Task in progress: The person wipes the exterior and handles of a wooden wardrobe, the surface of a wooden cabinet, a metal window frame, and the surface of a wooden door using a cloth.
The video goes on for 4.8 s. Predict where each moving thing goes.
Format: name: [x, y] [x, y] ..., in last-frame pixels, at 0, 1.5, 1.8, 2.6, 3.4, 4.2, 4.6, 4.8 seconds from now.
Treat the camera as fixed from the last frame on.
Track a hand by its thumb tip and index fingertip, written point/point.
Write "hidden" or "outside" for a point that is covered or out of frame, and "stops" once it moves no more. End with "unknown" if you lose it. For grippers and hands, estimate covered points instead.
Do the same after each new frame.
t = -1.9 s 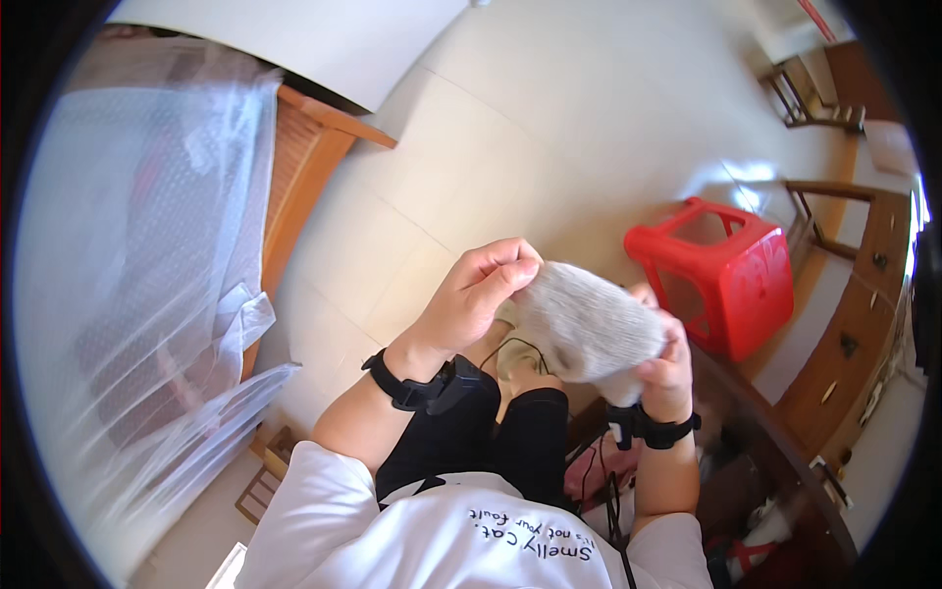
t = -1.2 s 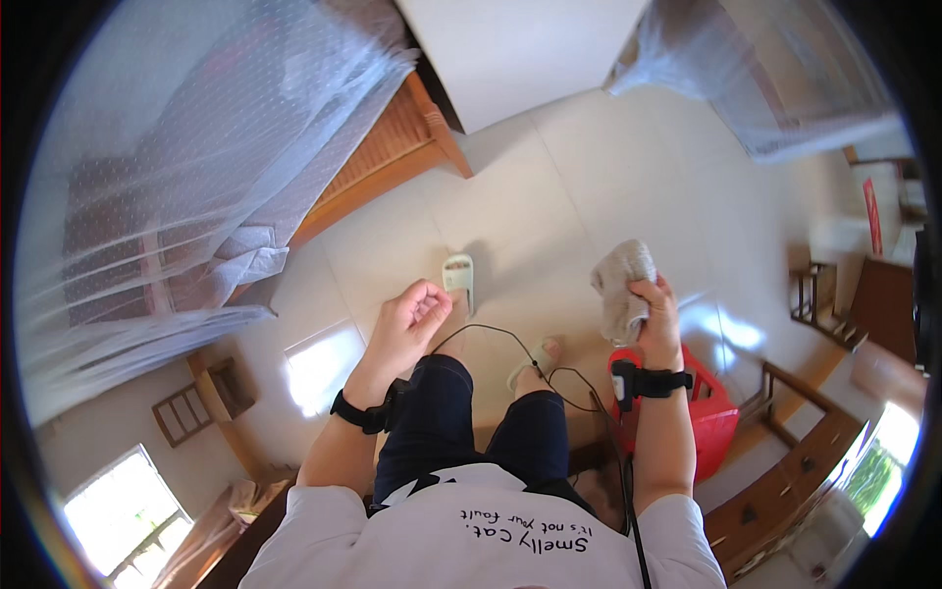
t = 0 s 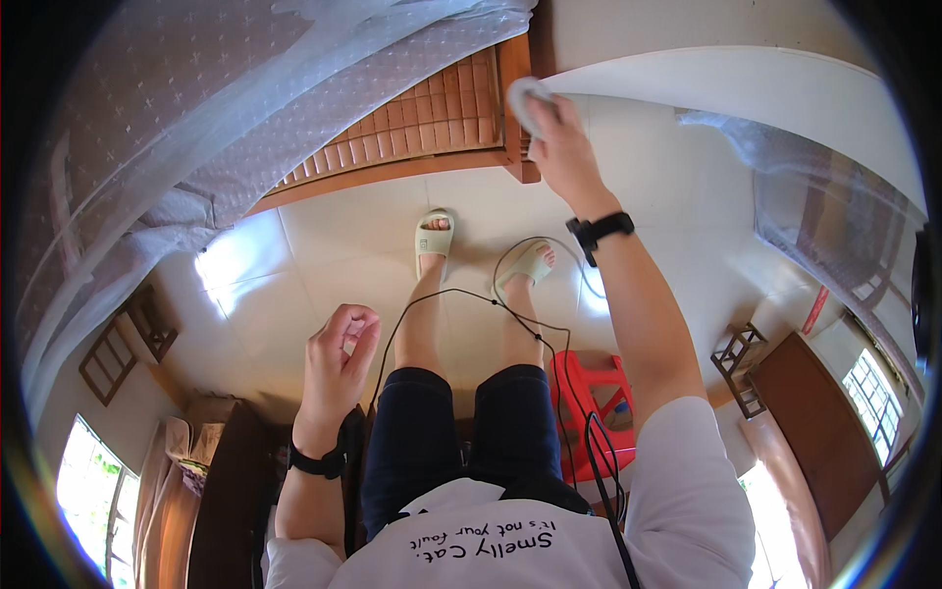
grey cleaning cloth: [528, 103] [518, 142] [505, 140] [538, 137] [555, 164] [766, 428] [719, 491] [693, 544]
left hand: [373, 324]/[370, 321] [493, 64]/[452, 60] [499, 67]/[462, 52] [500, 71]/[454, 54] [504, 72]/[463, 55] [627, 131]/[592, 108] [807, 240]/[800, 219] [850, 309]/[849, 300]
right hand: [543, 148]/[536, 111] [521, 176]/[522, 143] [506, 164]/[504, 144] [549, 152]/[536, 125] [559, 190]/[557, 151] [758, 441]/[775, 415] [714, 499]/[720, 492] [689, 552]/[692, 552]

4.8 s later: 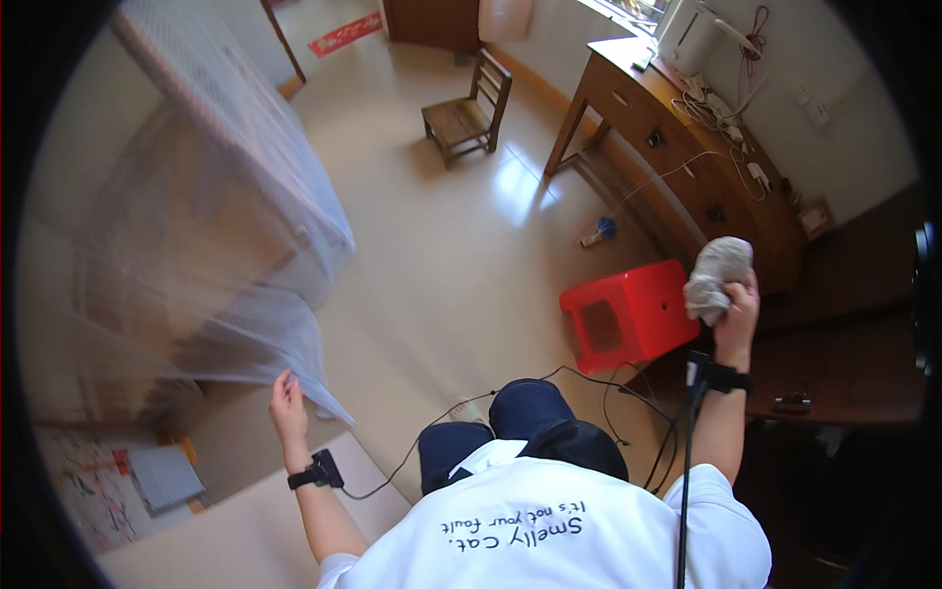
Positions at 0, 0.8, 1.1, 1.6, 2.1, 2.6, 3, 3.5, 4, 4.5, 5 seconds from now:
grey cleaning cloth: [715, 277] [565, 57] [533, 53] [515, 75] [479, 63] [464, 42] [469, 59] [476, 8] outside outside outside
small wooden chair: [465, 116] [465, 116] [465, 116] [465, 116] [447, 88] [438, 43] [436, 44] [430, 31] hidden hidden hidden
left hand: [294, 381]/[289, 371] [273, 121]/[273, 119] [298, 65]/[299, 67] [335, 30]/[335, 35] [345, 25]/[346, 27] [323, 14]/[324, 16] outside outside outside outside outside
right hand: [729, 288]/[731, 259] [574, 54]/[570, 46] [536, 47]/[534, 45] [516, 76]/[517, 77] [476, 62]/[481, 66] [458, 38]/[465, 41] [471, 52]/[474, 54] outside/[487, 2] outside outside outside

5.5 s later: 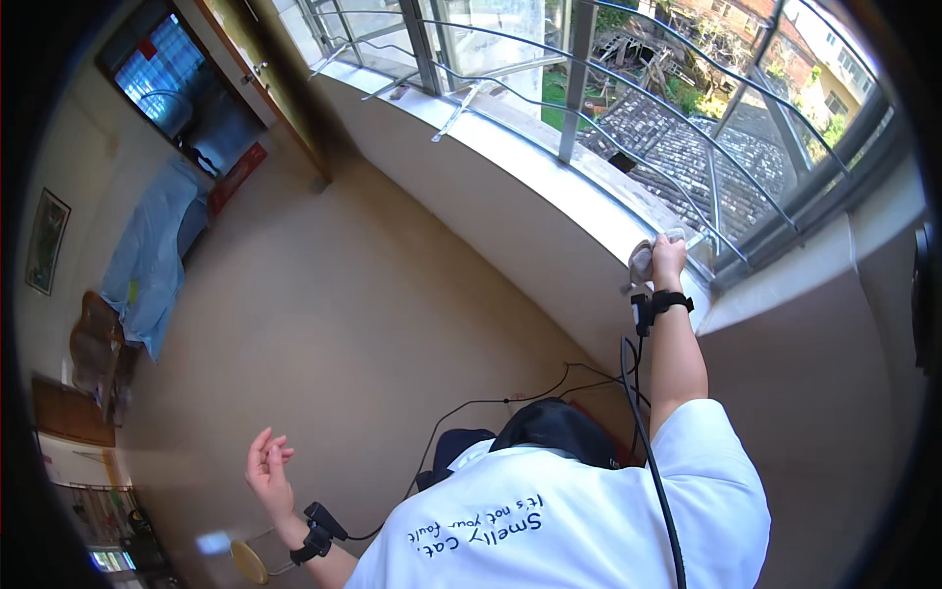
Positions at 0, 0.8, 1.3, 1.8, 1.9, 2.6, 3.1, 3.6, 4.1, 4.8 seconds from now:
grey cleaning cloth: [646, 259] [499, 148] [623, 221] [704, 306] [712, 313] [693, 303] [827, 245] [775, 284] [690, 131] [644, 162]
left hand: [274, 444]/[271, 429] [252, 231]/[256, 227] [319, 175]/[324, 173] [374, 159]/[382, 158] [383, 158]/[390, 157] [435, 127]/[444, 115] [501, 40]/[515, 10] [523, 54]/[512, 53] [537, 51]/[522, 53] [536, 48]/[521, 51]
right hand: [661, 239]/[664, 240] [486, 140]/[492, 139] [613, 229]/[622, 219] [700, 308]/[709, 301] [702, 316]/[712, 314] [686, 308]/[689, 295] [807, 256]/[821, 245] [769, 289]/[780, 277] [672, 146]/[685, 118] [637, 175]/[639, 161]

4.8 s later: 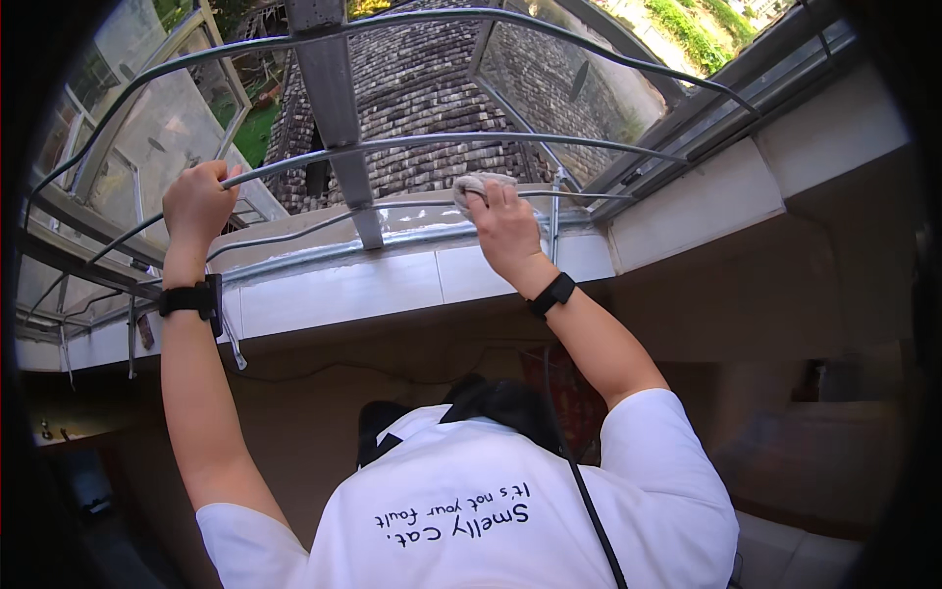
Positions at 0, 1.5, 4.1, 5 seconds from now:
grey cleaning cloth: [477, 193] [544, 233] [430, 255] [202, 283]
left hand: [237, 167]/[222, 189] [226, 168]/[212, 188] [234, 546]/[230, 542] [190, 534]/[188, 531]
right hand: [481, 215]/[470, 196] [555, 238]/[544, 215] [415, 271]/[422, 249] [201, 292]/[208, 280]

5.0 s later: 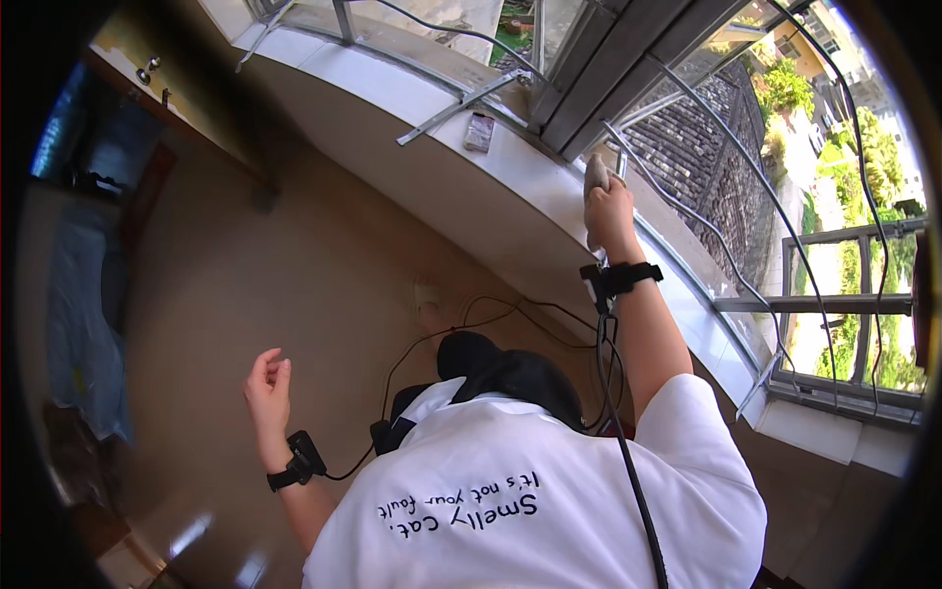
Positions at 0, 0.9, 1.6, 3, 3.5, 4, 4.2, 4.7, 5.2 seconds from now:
grey cleaning cloth: [596, 180] [589, 206] [405, 86] [287, 40] [257, 27] [199, 50] [190, 15] [201, 1] outside
left hand: [285, 361]/[278, 353] [258, 175]/[259, 170] [165, 201]/[166, 197] [162, 196]/[163, 197] [160, 215]/[160, 217] [158, 134]/[159, 134] [160, 56]/[171, 50] outside outside
right hand: [594, 187]/[599, 183] [579, 221]/[592, 204] [384, 88]/[401, 80] [287, 55]/[278, 47] [255, 33]/[260, 28] [208, 37]/[204, 39] outside/[196, 4] outside outside

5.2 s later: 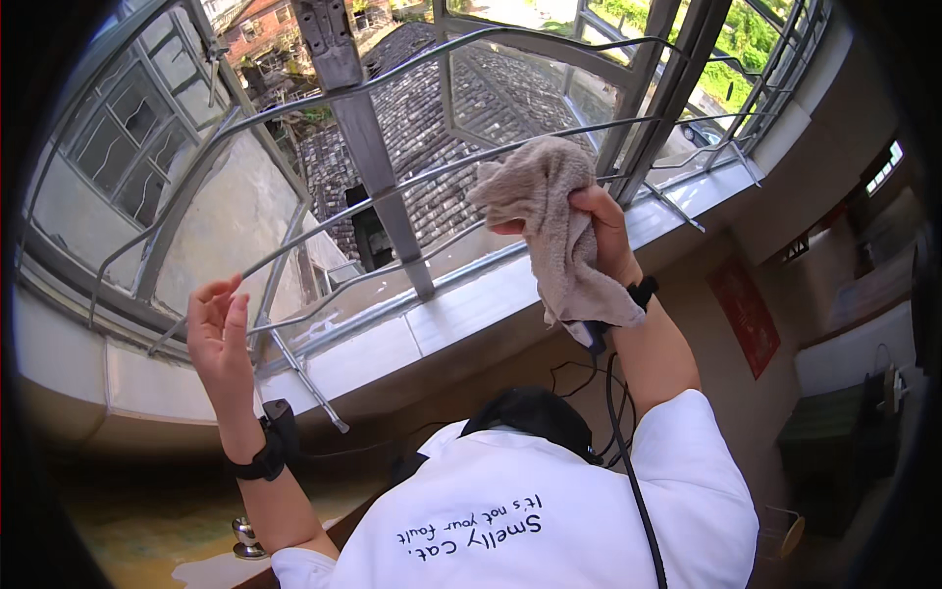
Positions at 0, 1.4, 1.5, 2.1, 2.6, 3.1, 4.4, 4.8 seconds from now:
grey cleaning cloth: [552, 221] [653, 189] [652, 185] [493, 226] [562, 260] [474, 271] [428, 174] [470, 200]
left hand: [236, 298]/[229, 281] [194, 303]/[191, 326] [194, 301]/[191, 323] [198, 297]/[196, 315] stops
right hand: [575, 189]/[525, 170] [642, 184]/[642, 169] [642, 184]/[643, 167] [494, 251]/[485, 219] [555, 241]/[547, 229] [483, 274]/[477, 265] [420, 162]/[407, 153] [495, 182]/[459, 152]

